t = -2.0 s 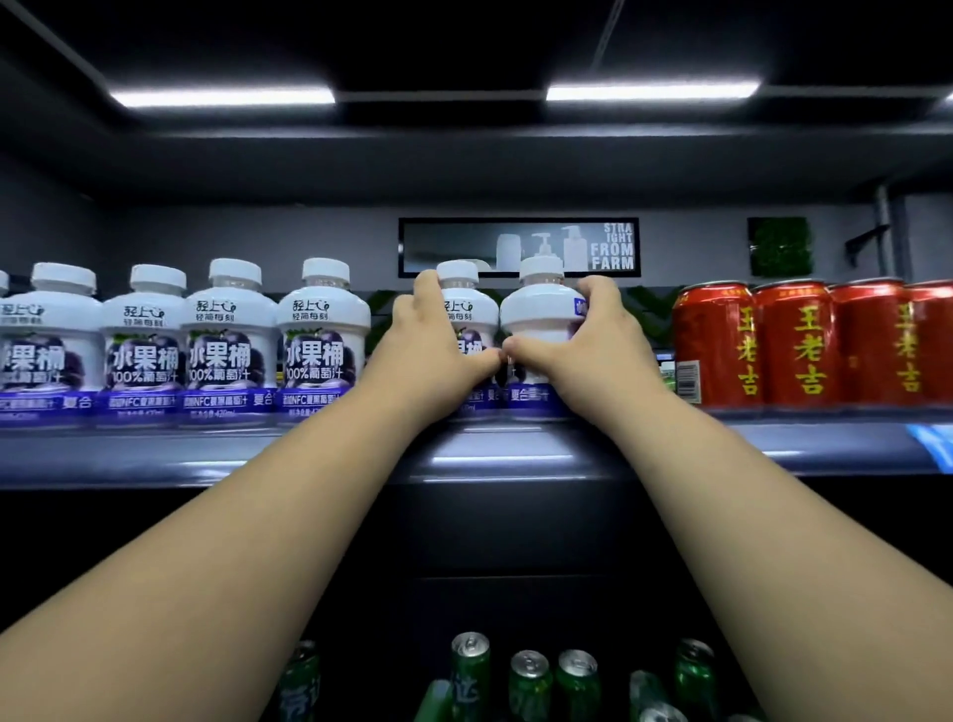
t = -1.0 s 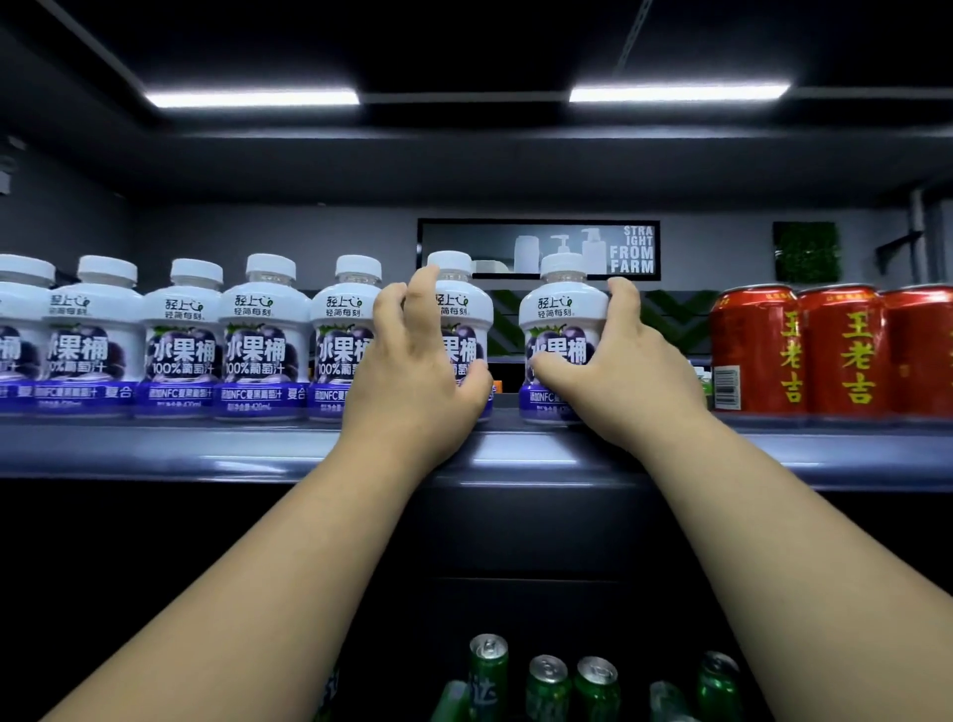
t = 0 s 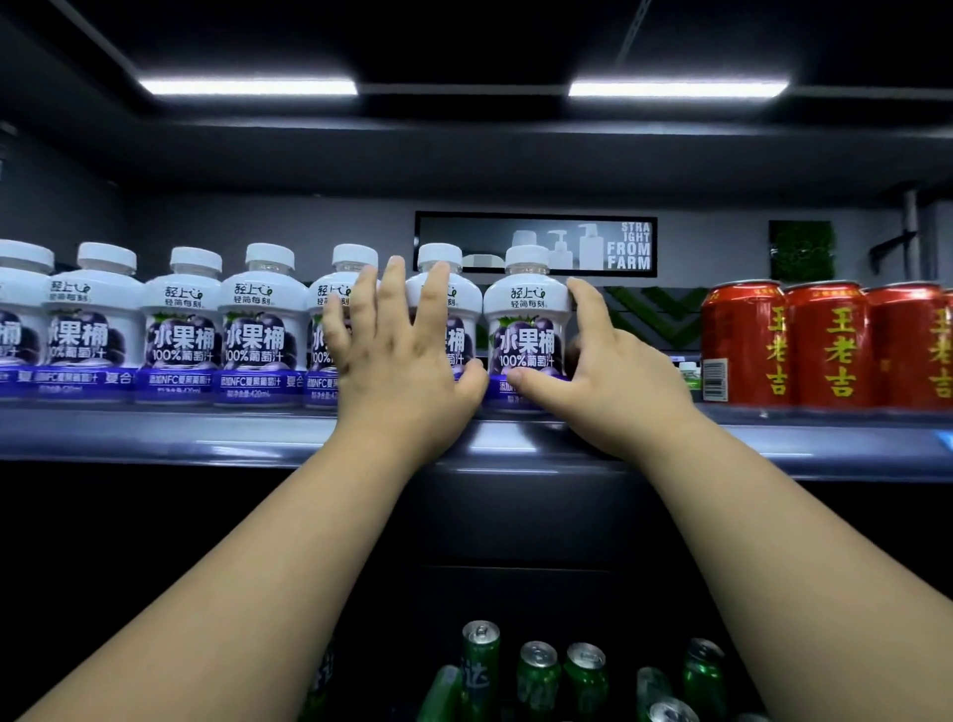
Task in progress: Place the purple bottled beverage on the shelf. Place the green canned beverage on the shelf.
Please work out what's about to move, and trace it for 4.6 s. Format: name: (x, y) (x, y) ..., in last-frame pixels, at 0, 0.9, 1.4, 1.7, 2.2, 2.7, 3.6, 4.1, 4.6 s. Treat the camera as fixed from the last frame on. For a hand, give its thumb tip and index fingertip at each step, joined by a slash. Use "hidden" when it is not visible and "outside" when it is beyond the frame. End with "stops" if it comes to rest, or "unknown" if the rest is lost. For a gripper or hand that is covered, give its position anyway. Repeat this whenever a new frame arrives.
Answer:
purple grape juice bottle: (442, 325) (438, 352) stops
left hand: (476, 359)/(438, 261) (454, 636)/(447, 504) outside outside outside outside outside outside outside
right hand: (511, 367)/(576, 274) (526, 715)/(537, 551) outside outside/(445, 717) outside outside outside outside outside

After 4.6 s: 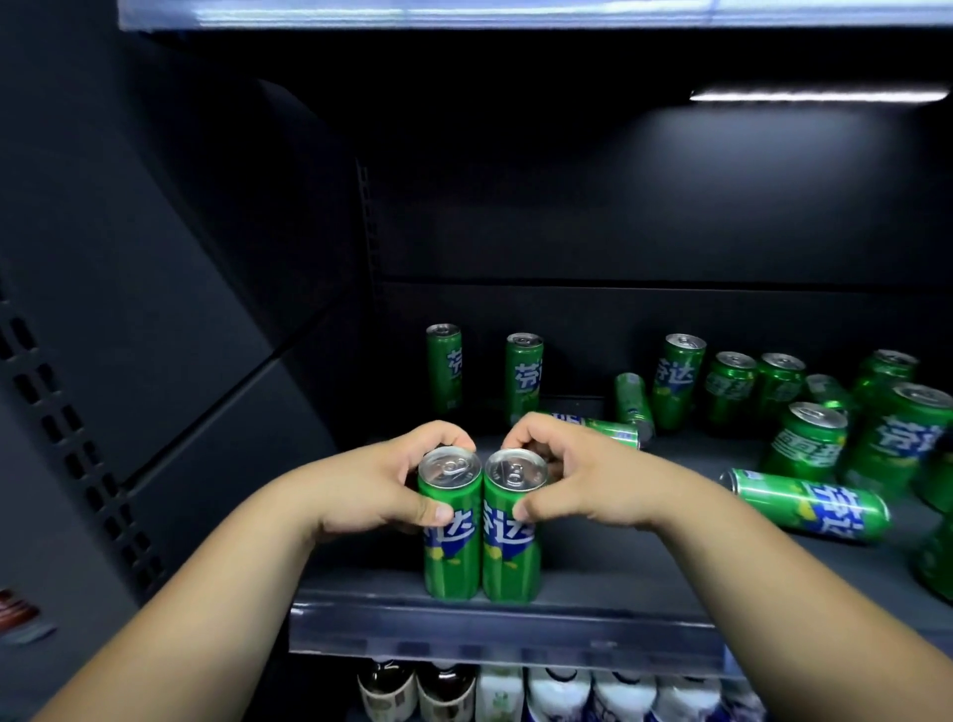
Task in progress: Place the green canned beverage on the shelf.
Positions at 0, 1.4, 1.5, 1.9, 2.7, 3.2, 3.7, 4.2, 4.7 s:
tall green Fanta can: (451, 524) (446, 501) stops
tall green Fanta can: (512, 525) (513, 496) stops
tall green Fanta can: (444, 368) (453, 357) (452, 356) (454, 358) (467, 427) (461, 438) stops
tall green Fanta can: (523, 377) (523, 377) (523, 377) (516, 376) (512, 424) (512, 434) (511, 434) (510, 435) (522, 445)
left hand: (451, 521)/(468, 467) (466, 360)/(459, 316) (465, 355)/(459, 315) (453, 362)/(462, 323) (463, 431)/(475, 377) (459, 446)/(477, 402) (456, 410)/(476, 415) (462, 406)/(480, 417) (537, 389)/(543, 382)
right hand: (517, 519)/(510, 469) (522, 369)/(516, 322) (528, 364)/(516, 318) (512, 365)/(511, 333) (513, 426)/(505, 396) (512, 437)/(501, 411) (507, 437)/(502, 419) (515, 418)/(498, 416) (551, 412)/(540, 389)

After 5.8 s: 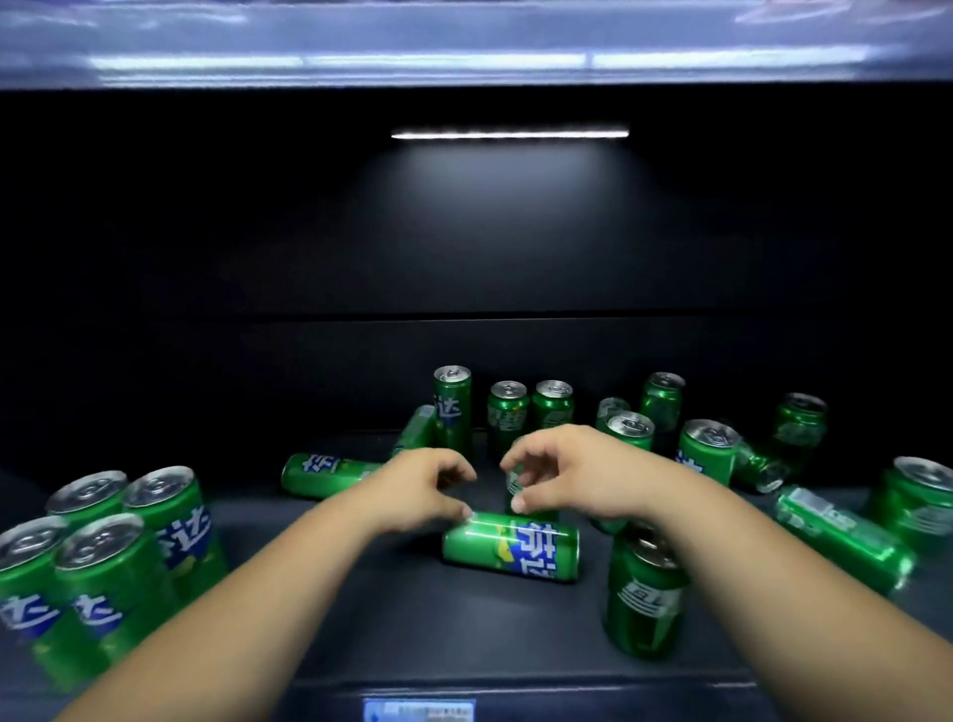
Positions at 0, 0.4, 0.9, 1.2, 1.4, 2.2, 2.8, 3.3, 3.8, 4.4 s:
tall green Fanta can: (451, 408) (451, 408) (453, 410) (453, 410) (450, 414) (409, 498) (409, 497) (292, 547) (261, 548) (242, 583)
tall green Fanta can: (511, 546) (511, 545) (514, 548) (515, 551) (512, 550) (519, 529) (498, 540) (363, 549) (339, 544) (306, 573)
left hand: (468, 515)/(472, 480) (449, 431)/(434, 387) (460, 415)/(437, 370) (459, 409)/(440, 367) (457, 412)/(446, 376) (415, 488)/(401, 447) (397, 491)/(404, 445) (249, 538)/(276, 479) (239, 533)/(263, 468) (212, 560)/(236, 503)
right hand: (511, 508)/(499, 469) (554, 553)/(541, 507) (558, 570)/(569, 540) (560, 573)/(563, 538) (559, 571)/(559, 530) (538, 516)/(492, 462) (471, 531)/(479, 478) (340, 546)/(329, 489) (295, 528)/(299, 478) (245, 560)/(260, 512)

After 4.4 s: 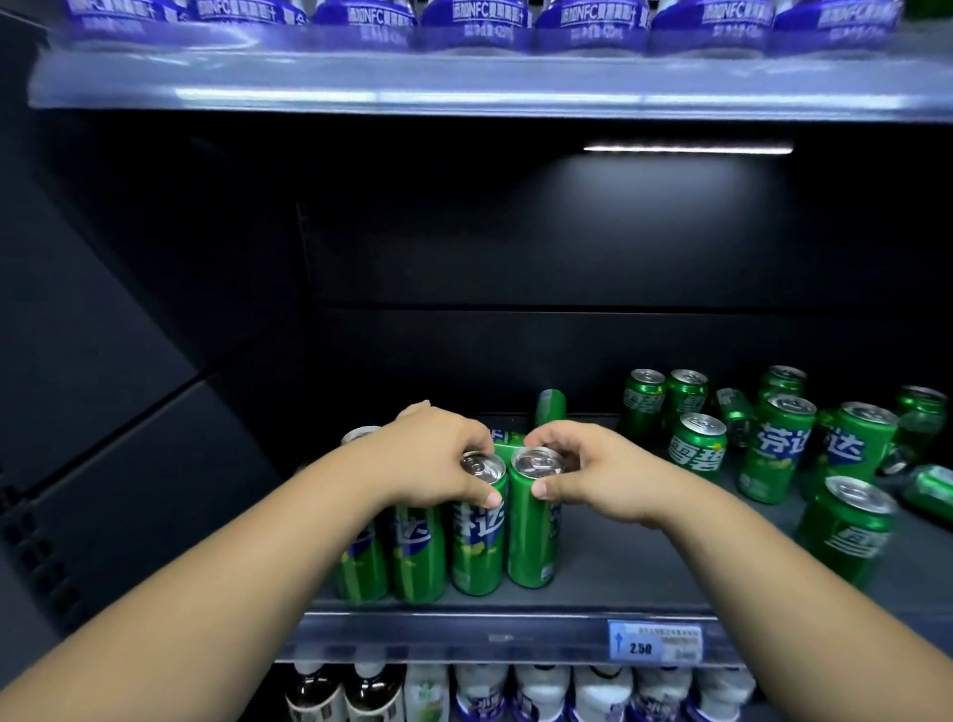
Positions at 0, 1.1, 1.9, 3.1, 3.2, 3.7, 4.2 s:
left hand: (501, 494)/(490, 453) (495, 513)/(493, 460) (495, 517)/(489, 462) (482, 440)/(483, 408) (477, 432)/(478, 403) (475, 449)/(493, 416) (465, 461)/(497, 433)
right hand: (534, 494)/(523, 459) (519, 502)/(522, 475) (514, 505)/(533, 474) (591, 449)/(597, 423) (576, 443)/(585, 421) (531, 424)/(558, 417) (539, 426)/(569, 417)

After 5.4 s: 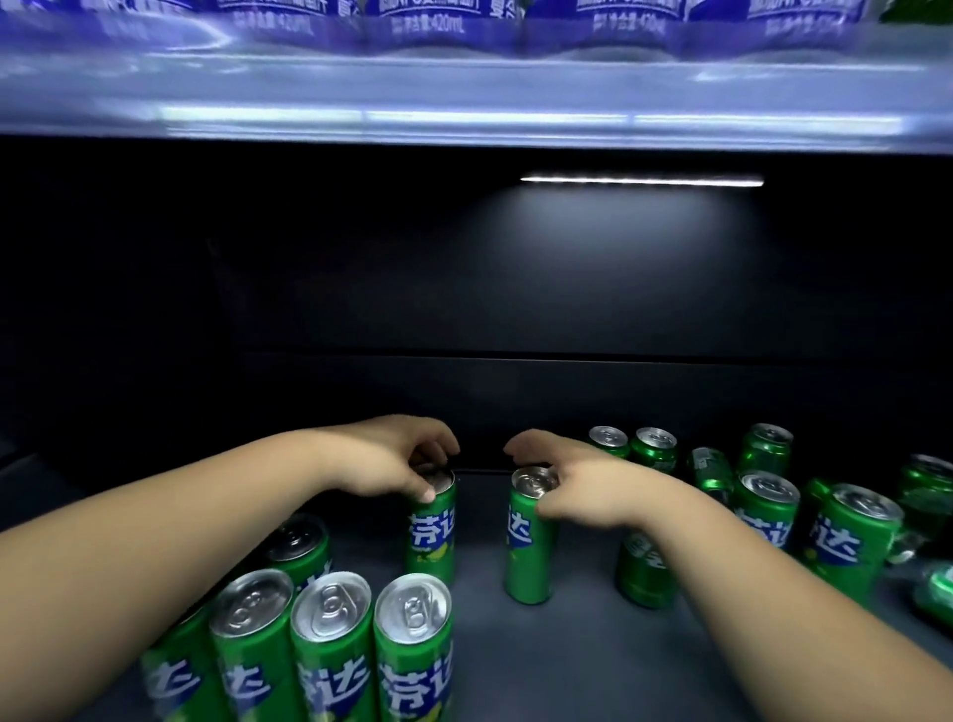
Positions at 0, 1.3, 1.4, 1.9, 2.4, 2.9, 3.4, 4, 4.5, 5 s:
tall green Fanta can: (432, 524) (357, 552) (357, 556) (358, 558) hidden hidden hidden hidden hidden hidden
tall green Fanta can: (530, 534) (426, 548) (425, 549) (417, 555) (420, 562) hidden hidden hidden hidden hidden
tall green Fanta can: (764, 511) (764, 511) (764, 511) (764, 511) (764, 511) (764, 511) (764, 511) (770, 534) (823, 525) (624, 602)
tall green Fanta can: (849, 542) (849, 542) (849, 542) (849, 542) (849, 542) (849, 542) (849, 542) (851, 554) outside (845, 675)
left hand: (430, 498)/(454, 453) (345, 563)/(398, 520) (373, 533)/(398, 519) (381, 522)/(383, 533) (453, 540)/(466, 509) (769, 628)/(759, 573) (781, 568)/(769, 518) (798, 534)/(797, 468) (867, 523)/(858, 427) (656, 601)/(662, 503)
right hand: (535, 502)/(505, 450) (438, 570)/(416, 512) (434, 572)/(417, 520) (422, 572)/(412, 537) (488, 576)/(479, 509) (950, 687)/(905, 612) outside/(950, 567) (857, 529)/(871, 491) outside (914, 669)/(853, 564)

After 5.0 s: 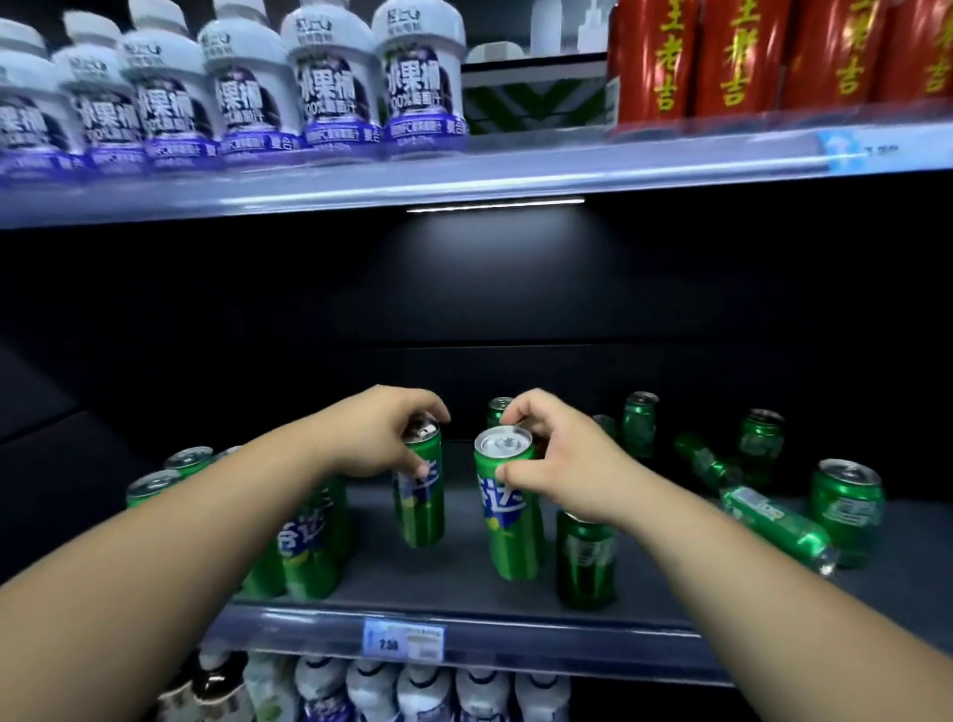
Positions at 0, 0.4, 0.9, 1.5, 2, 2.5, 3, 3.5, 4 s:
tall green Fanta can: (418, 482) (368, 487) (357, 507) (369, 472) (366, 470) (361, 472) (366, 467) (365, 466) (369, 484)
tall green Fanta can: (509, 503) (400, 531) (376, 537) (368, 540) (358, 539) (349, 542) stops
left hand: (424, 474)/(446, 419) (372, 485)/(398, 438) (370, 458)/(382, 452) (370, 448)/(378, 460) (368, 448)/(375, 461) (364, 445)/(348, 469) (362, 443)/(370, 458) (366, 447)/(377, 456) (367, 443)/(381, 429)
right hand: (497, 475)/(503, 433) (387, 511)/(399, 472) (356, 541)/(385, 485) (334, 590)/(373, 546) (324, 587)/(388, 510) (323, 548)/(376, 496) (308, 553)/(365, 494) (321, 549)/(380, 491) (337, 534)/(395, 486)

